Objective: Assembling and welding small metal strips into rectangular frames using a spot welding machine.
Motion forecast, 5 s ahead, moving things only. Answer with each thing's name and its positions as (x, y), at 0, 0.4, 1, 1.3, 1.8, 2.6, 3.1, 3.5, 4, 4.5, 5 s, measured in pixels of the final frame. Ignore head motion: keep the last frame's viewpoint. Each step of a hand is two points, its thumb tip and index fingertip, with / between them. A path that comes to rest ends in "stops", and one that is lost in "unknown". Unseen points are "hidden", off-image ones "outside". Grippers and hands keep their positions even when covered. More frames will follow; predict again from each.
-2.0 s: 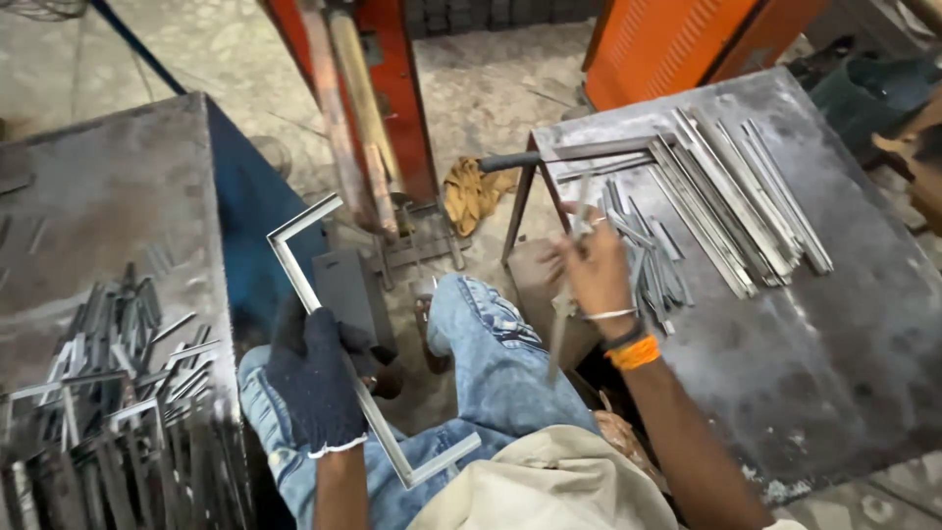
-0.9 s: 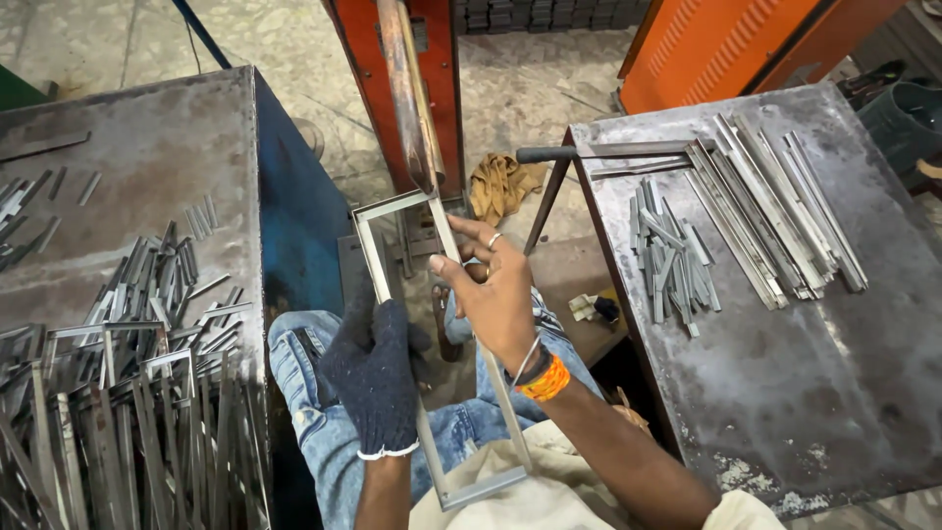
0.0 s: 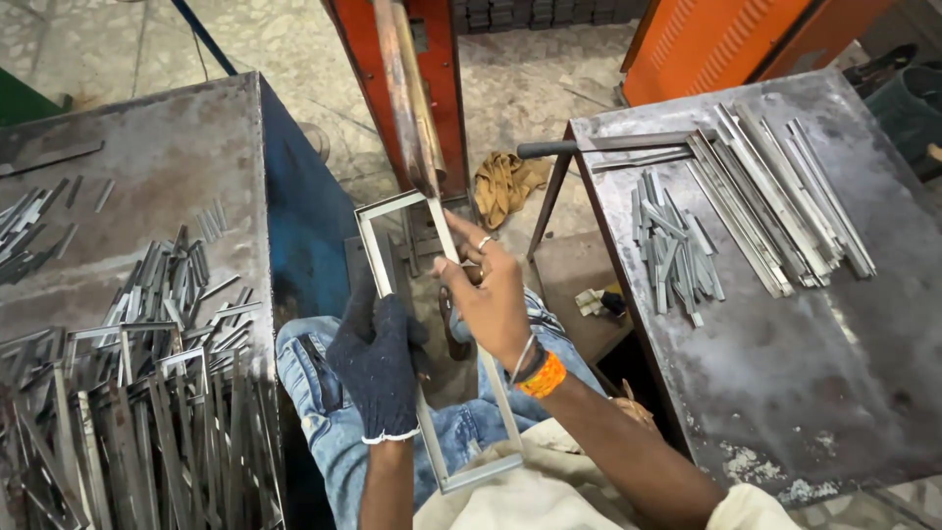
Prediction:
rectangular metal frame: (437, 342) (452, 340) (560, 178) (561, 174) (559, 185) (567, 198) (569, 200) (474, 311) (388, 320) (371, 323) (355, 310)
long metal strip: (475, 324) (487, 322) (543, 140) (544, 142) (548, 154) (560, 164) (563, 166) hidden hidden hidden hidden
left hand: (393, 303)/(375, 271) (409, 312)/(384, 277) (426, 237)/(413, 244) (452, 220)/(432, 202) (442, 218)/(430, 204) (443, 221)/(433, 208) (454, 228)/(433, 206) (458, 275)/(466, 272) (444, 260)/(450, 247) (408, 282)/(417, 276) (314, 245)/(360, 285)
right hand: (438, 264)/(445, 213) (447, 262)/(448, 224) (478, 191)/(458, 167) (472, 194)/(462, 171) (479, 195)/(459, 182) (482, 202)/(461, 189) (486, 208)/(465, 193) (403, 297)/(380, 280) (518, 277)/(524, 237) (492, 275)/(488, 232) (474, 261)/(472, 226)

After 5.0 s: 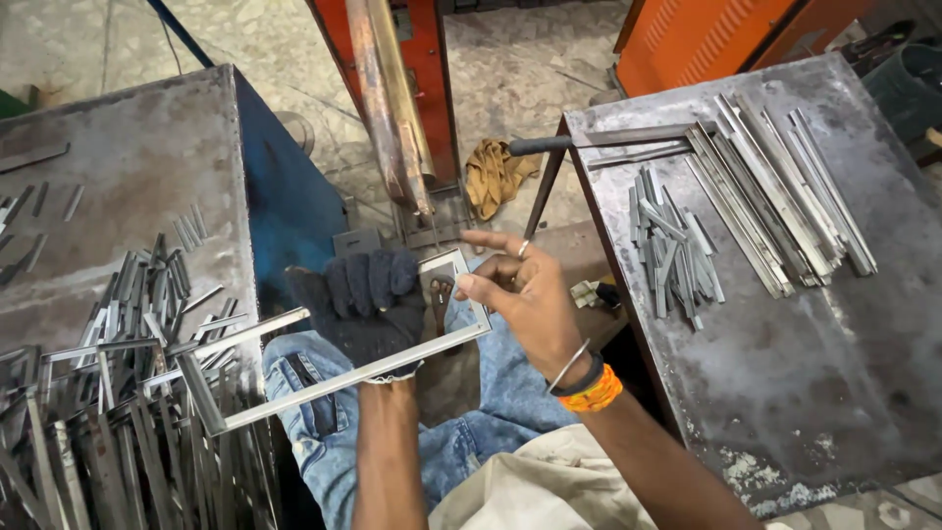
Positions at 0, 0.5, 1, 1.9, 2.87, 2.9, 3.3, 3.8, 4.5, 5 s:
rectangular metal frame: (336, 342) (293, 309) (282, 295) (275, 292) (254, 284) (256, 285) (271, 284) (280, 280) (233, 330) outside
left hand: (288, 273)/(341, 313) (269, 226)/(314, 274) (273, 213)/(310, 262) (264, 205)/(303, 253) (255, 193)/(292, 245) (256, 193)/(293, 245) (263, 195)/(302, 246) (266, 193)/(306, 244) (258, 269)/(275, 309) outside
right hand: (464, 282)/(461, 243) (434, 245)/(432, 220) (428, 242)/(429, 216) (430, 236)/(433, 237) (425, 242)/(427, 250) (425, 242)/(428, 251) (431, 241)/(431, 251) (436, 235)/(438, 245) (398, 316)/(410, 311) (396, 353)/(399, 347)

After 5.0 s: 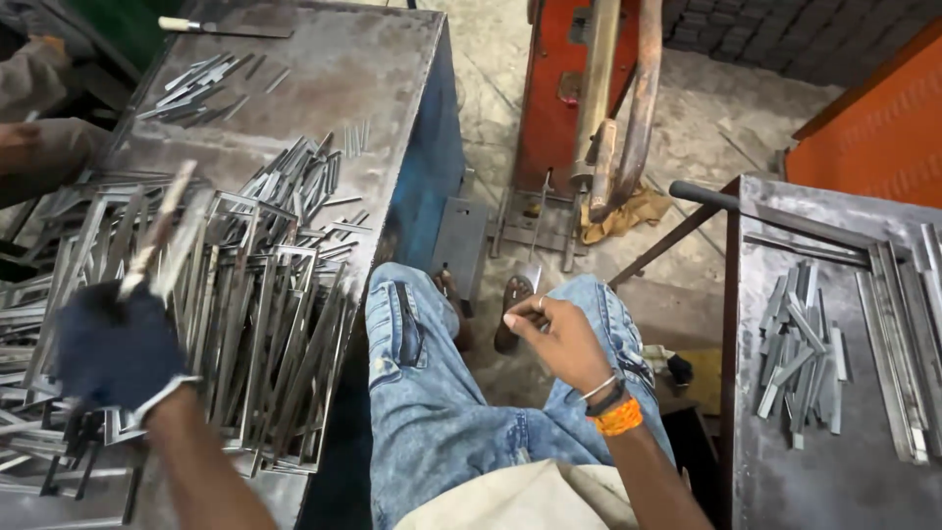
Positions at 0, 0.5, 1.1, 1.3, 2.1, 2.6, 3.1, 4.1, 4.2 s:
rectangular metal frame: (132, 302) (199, 282) stops
flat file with dark handle: (773, 216) (773, 216) (756, 215) (778, 229) (870, 265) (819, 232) (799, 270) (858, 241) (885, 245)
left hand: (149, 307)/(137, 308) (415, 278)/(409, 269) (537, 294)/(533, 281) (513, 262)/(515, 253) (573, 160)/(580, 143) (604, 118)/(617, 109) (609, 147)/(631, 155) (617, 102)/(635, 105) (617, 103)/(637, 108)
right hand: (509, 321)/(511, 317) (670, 281)/(675, 278) (710, 194)/(689, 199) (717, 218)/(716, 223) (648, 334)/(630, 312) (599, 303)/(576, 296) (592, 325)/(568, 338) (609, 265)/(582, 290) (608, 272)/(581, 299)

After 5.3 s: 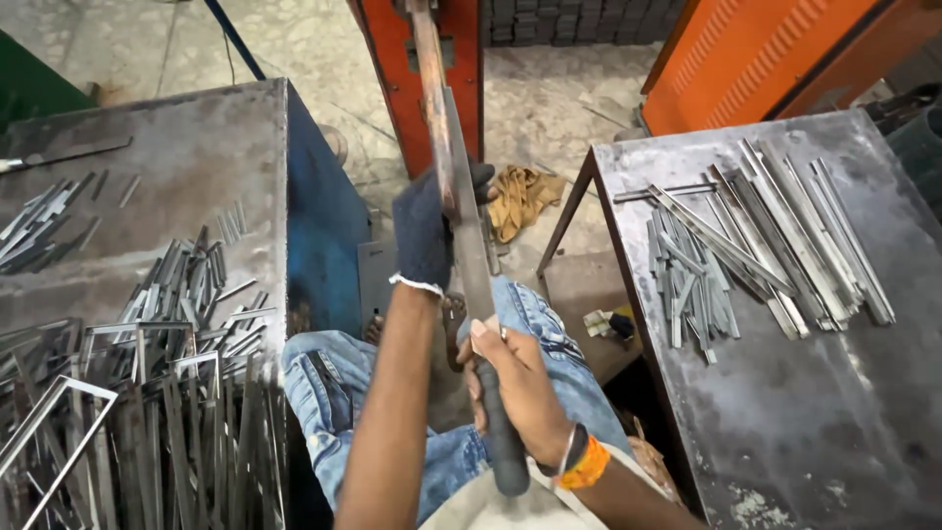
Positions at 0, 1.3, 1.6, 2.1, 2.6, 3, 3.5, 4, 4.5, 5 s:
flat file with dark handle: (475, 287) (601, 181) (619, 173) stops
long metal channel strip: hidden hidden hidden (721, 245) (720, 240) (712, 235) (565, 269) (427, 324) (325, 303) (299, 299)
short metal strip: hidden hidden hidden hidden hidden hidden (663, 262) (580, 271) (463, 261) (449, 252)
left hand: (440, 167)/(468, 161) (480, 269)/(489, 268) (495, 273)/(503, 271) (522, 292)/(532, 289) (592, 291)/(603, 286) (586, 285)/(594, 277) (566, 266)/(565, 251) (492, 290)/(490, 277) (402, 268)/(398, 256) (393, 255)/(389, 246)
right hand: (477, 321)/(463, 355) (540, 200)/(547, 194) (579, 199)/(570, 209) (687, 237)/(694, 237) (720, 237)/(717, 235) (707, 247)/(708, 246) (659, 249)/(669, 244) (578, 270)/(587, 262) (455, 274)/(460, 242) (442, 254)/(445, 228)

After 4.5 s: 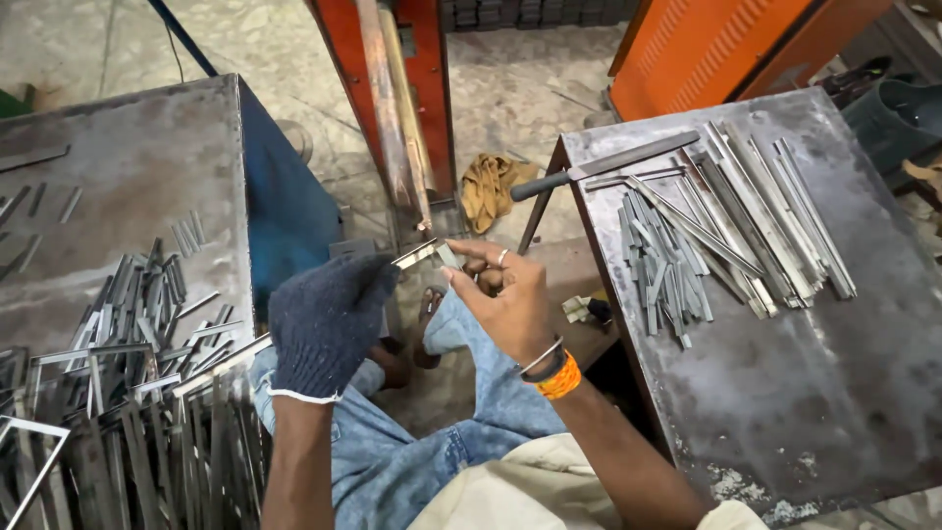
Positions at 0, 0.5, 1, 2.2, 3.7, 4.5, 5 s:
long metal channel strip: (309, 317) (280, 314) (281, 301) (272, 305) (559, 307) (613, 236) (542, 244)
short metal strip: (453, 264) (438, 255) (435, 248) (430, 246) hidden hidden (681, 281)
short metal strip: hidden hidden hidden hidden hidden (543, 253) (394, 280)
left hand: (390, 275)/(386, 262) (381, 262)/(376, 252) (380, 252)/(376, 240) (339, 267)/(335, 251) (533, 320)/(530, 310) (546, 294)/(541, 280) (405, 288)/(391, 265)
right hand: (446, 278)/(450, 243) (431, 258)/(433, 230) (429, 244)/(432, 218) (432, 262)/(435, 243) (553, 330)/(542, 293) (603, 245)/(615, 241) (528, 247)/(533, 240)

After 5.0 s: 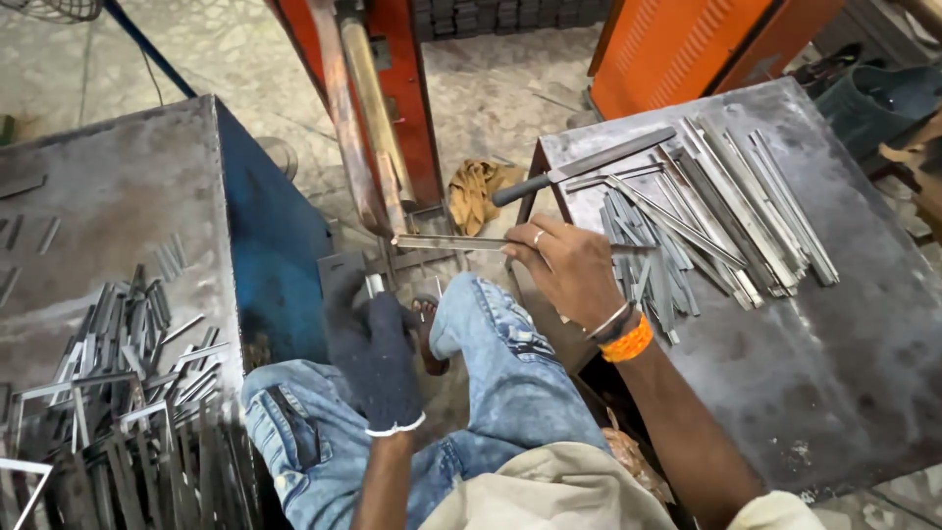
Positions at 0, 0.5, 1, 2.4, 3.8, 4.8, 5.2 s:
long metal channel strip: (523, 244) (526, 232) (529, 220) (475, 302) (357, 395) (369, 399) (406, 376)
short metal strip: (661, 272) (658, 244) (664, 228) (605, 321) (471, 512) outside (544, 485)
short metal strip: (377, 289) (397, 258) (396, 254) (365, 253) (325, 240) (347, 248) (353, 258)
long metal strip: hidden hidden hidden hidden (461, 359) (447, 363) (482, 332)
left hand: (388, 296)/(373, 275) (404, 266)/(393, 246) (403, 254)/(401, 243) (457, 288)/(471, 284) (348, 362)/(315, 322) (360, 366)/(334, 327) (408, 363)/(372, 322)
right hand: (509, 248)/(513, 240) (501, 238)/(502, 226) (500, 233)/(503, 216) (508, 348)/(496, 357) (439, 334)/(435, 277) (423, 335)/(420, 279) (451, 318)/(438, 266)

